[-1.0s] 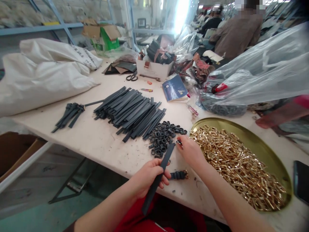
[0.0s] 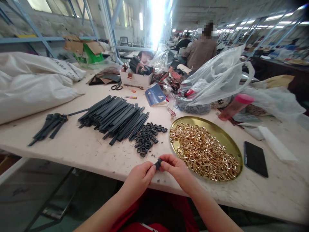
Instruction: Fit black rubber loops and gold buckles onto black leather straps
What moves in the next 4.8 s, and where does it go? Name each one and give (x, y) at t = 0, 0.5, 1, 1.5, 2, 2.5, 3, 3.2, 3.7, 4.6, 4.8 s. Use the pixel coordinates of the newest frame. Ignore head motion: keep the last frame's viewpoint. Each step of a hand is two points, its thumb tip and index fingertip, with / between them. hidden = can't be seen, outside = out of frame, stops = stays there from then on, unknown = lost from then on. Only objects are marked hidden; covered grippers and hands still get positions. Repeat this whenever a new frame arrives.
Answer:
black leather strap: (154, 169) (153, 167) (153, 166) (154, 164) (152, 166) (146, 164) (147, 166) (149, 167) (150, 173) (150, 178) (151, 173)
gold buckle: hidden hidden hidden hidden (167, 156) (157, 163) (156, 169) (157, 171) (158, 168) (153, 175) (152, 173)
left hand: (155, 167)/(152, 179) (154, 168)/(151, 177) (155, 166)/(157, 157) (158, 164)/(158, 172) (155, 165)/(155, 172) (154, 162)/(153, 165) (155, 165)/(155, 169) (154, 167)/(154, 169) (152, 175)/(153, 184) (156, 178)/(152, 182) (156, 177)/(149, 183)
right hand: (161, 164)/(159, 160) (159, 168)/(157, 164) (155, 168)/(153, 168) (178, 134)/(177, 137) (164, 155)/(169, 159) (159, 163)/(158, 160) (157, 167)/(155, 170) (158, 167)/(159, 172) (160, 166)/(159, 164) (157, 176)/(157, 177) (155, 175)/(157, 178)

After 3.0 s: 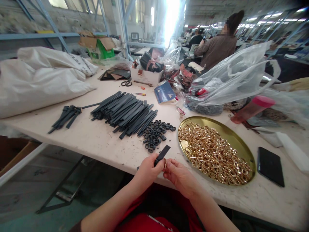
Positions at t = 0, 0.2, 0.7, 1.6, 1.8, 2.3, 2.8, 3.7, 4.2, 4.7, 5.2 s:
black leather strap: (156, 161) (158, 162) (159, 168) (159, 172) (160, 168) (151, 158) (155, 163) (156, 166) (154, 167) (160, 172) (165, 182)
gold buckle: (165, 164) (167, 167) (168, 163) (162, 169) (161, 168) (149, 157) (154, 159) (164, 163) (165, 162) (176, 168) (177, 182)
black rubber loop: hidden hidden hidden hidden hidden (164, 140) (168, 155) (168, 164) (165, 165) (168, 171) hidden
left hand: (164, 161)/(164, 164) (164, 162)/(163, 164) (162, 170)/(162, 178) (166, 173)/(161, 176) (166, 172)/(158, 177) (156, 156)/(155, 159) (162, 160)/(159, 163) (163, 166)/(161, 161) (163, 168)/(161, 168) (166, 176)/(166, 174) (171, 190)/(172, 184)
right hand: (167, 162)/(164, 165) (168, 162)/(168, 167) (170, 162)/(168, 160) (167, 171)/(166, 172) (164, 170)/(166, 173) (166, 139)/(165, 140) (169, 152)/(167, 159) (171, 160)/(169, 167) (166, 162)/(168, 167) (170, 167)/(169, 168) (171, 182)/(169, 183)

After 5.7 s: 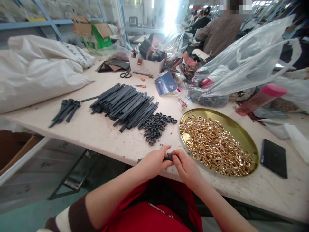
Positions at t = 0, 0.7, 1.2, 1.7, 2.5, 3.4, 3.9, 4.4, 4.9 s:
black leather strap: hidden hidden hidden (125, 88) (153, 160) (159, 158) (148, 174) (154, 171) (156, 163)
black rubber loop: hidden hidden hidden hidden (170, 128) (166, 150) (170, 154) (166, 157) hidden
left hand: (171, 163)/(171, 147) (84, 116)/(83, 113) (108, 98)/(107, 98) (118, 85)/(116, 85) (160, 145)/(162, 139) (161, 157)/(161, 165) (159, 167)/(168, 159) (164, 159)/(165, 151) (165, 149)/(166, 154)

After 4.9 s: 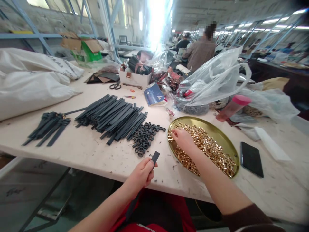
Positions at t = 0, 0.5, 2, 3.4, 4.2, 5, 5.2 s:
black leather strap: (145, 177) (147, 179) (149, 174) (133, 175) (148, 174) (145, 174) (145, 174)
gold buckle: hidden (170, 134) (161, 164) hidden hidden (151, 169) (156, 168)
black rubber loop: hidden hidden hidden (149, 143) (156, 168) (154, 170) (154, 172)
left hand: (154, 161)/(155, 167) (155, 164)/(158, 169) (155, 175)/(155, 182) (143, 163)/(145, 164) (153, 172)/(152, 179) (152, 172)/(148, 168) (153, 173)/(150, 173)
right hand: (173, 135)/(172, 135) (171, 138)/(171, 137) (160, 165)/(159, 167) (151, 144)/(150, 143) (156, 165)/(152, 166) (155, 168)/(153, 175) (154, 169)/(157, 175)

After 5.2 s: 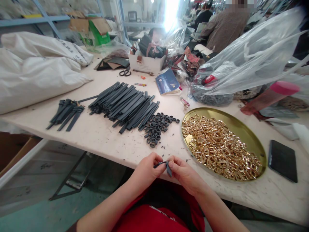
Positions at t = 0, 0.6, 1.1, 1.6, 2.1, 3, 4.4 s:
black leather strap: (157, 165) (169, 179) (171, 190) (170, 181) (159, 149) (159, 153) (159, 153)
black leather strap: hidden hidden hidden hidden hidden (151, 162) (165, 163)
gold buckle: (169, 160) (181, 177) (182, 183) (182, 176) (181, 166) (179, 150) (179, 150)
black rubber loop: (168, 164) (176, 175) (177, 183) (174, 163) (172, 149) (175, 149) (175, 149)
black rubber loop: hidden hidden hidden hidden (177, 120) (176, 119) (170, 159)
left hand: (166, 165)/(162, 164) (172, 185)/(170, 174) (173, 196)/(173, 183) (173, 181)/(173, 189) (136, 121)/(134, 120) (159, 151)/(161, 149) (166, 161)/(168, 156)
right hand: (168, 161)/(171, 167) (173, 177)/(172, 178) (173, 185)/(172, 188) (174, 172)/(168, 169) (170, 151)/(170, 147) (177, 121)/(176, 120) (165, 162)/(167, 154)

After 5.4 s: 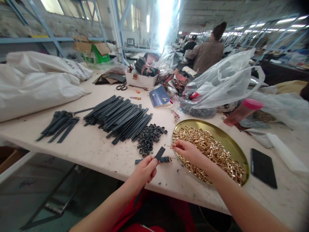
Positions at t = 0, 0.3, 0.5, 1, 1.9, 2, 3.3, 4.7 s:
black leather strap: (149, 172) (148, 168) (151, 168) (149, 168) (153, 177) (153, 178) (141, 163) (148, 180)
gold buckle: (173, 146) (162, 164) (162, 169) (160, 169) (155, 175) (155, 176) hidden (159, 175)
black rubber loop: hidden hidden hidden hidden hidden hidden (151, 149) (161, 181)
left hand: (158, 158)/(158, 164) (160, 160)/(159, 162) (159, 169)/(159, 170) (156, 168)/(155, 170) (158, 178)/(158, 184) (158, 179)/(157, 184) (146, 163)/(147, 164) (157, 179)/(152, 178)
right hand: (174, 148)/(173, 150) (162, 167)/(162, 171) (162, 171)/(162, 178) (157, 177)/(157, 178) (162, 173)/(159, 177) (163, 172)/(160, 177) (152, 149)/(150, 150) (159, 177)/(158, 184)

